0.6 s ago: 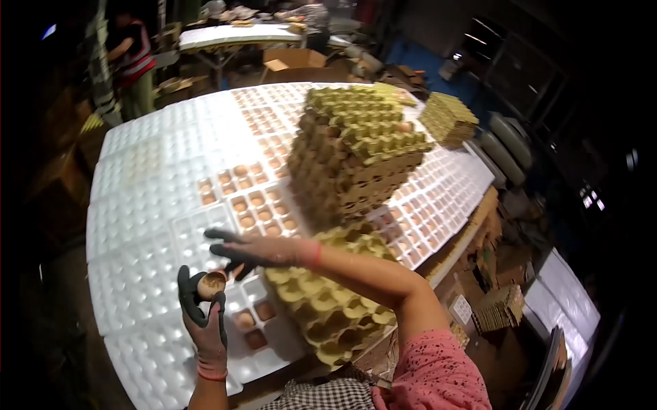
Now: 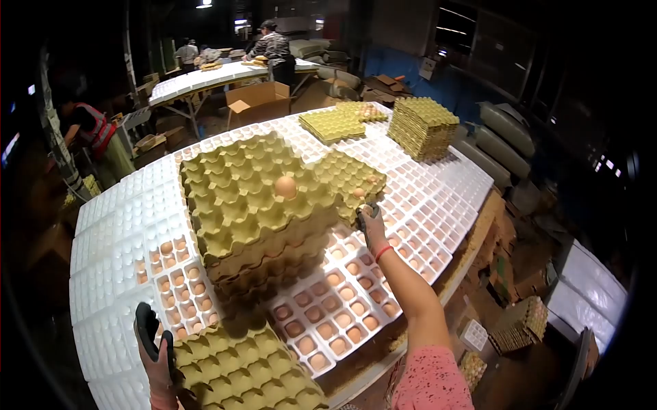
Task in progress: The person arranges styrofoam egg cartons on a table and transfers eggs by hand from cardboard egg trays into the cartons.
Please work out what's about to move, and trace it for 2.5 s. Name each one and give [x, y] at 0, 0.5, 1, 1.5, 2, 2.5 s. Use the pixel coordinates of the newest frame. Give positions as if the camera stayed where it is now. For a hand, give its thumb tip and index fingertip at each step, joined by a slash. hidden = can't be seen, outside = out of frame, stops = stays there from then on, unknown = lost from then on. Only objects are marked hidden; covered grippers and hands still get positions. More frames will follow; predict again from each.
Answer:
yellow-green cardboard egg tray: [257, 195] [253, 183] [230, 367] [211, 391] [195, 381] [232, 384]
brown egg: [285, 187] [283, 176] outside outside [152, 400] hidden
left hand: [163, 338]/[143, 309] [204, 211]/[212, 205] [147, 339]/[161, 310] [147, 364]/[134, 335] outside/[145, 397] outside
right hand: [359, 210]/[365, 204] [316, 149]/[305, 148] outside outside outside/[169, 409] [316, 382]/[309, 367]

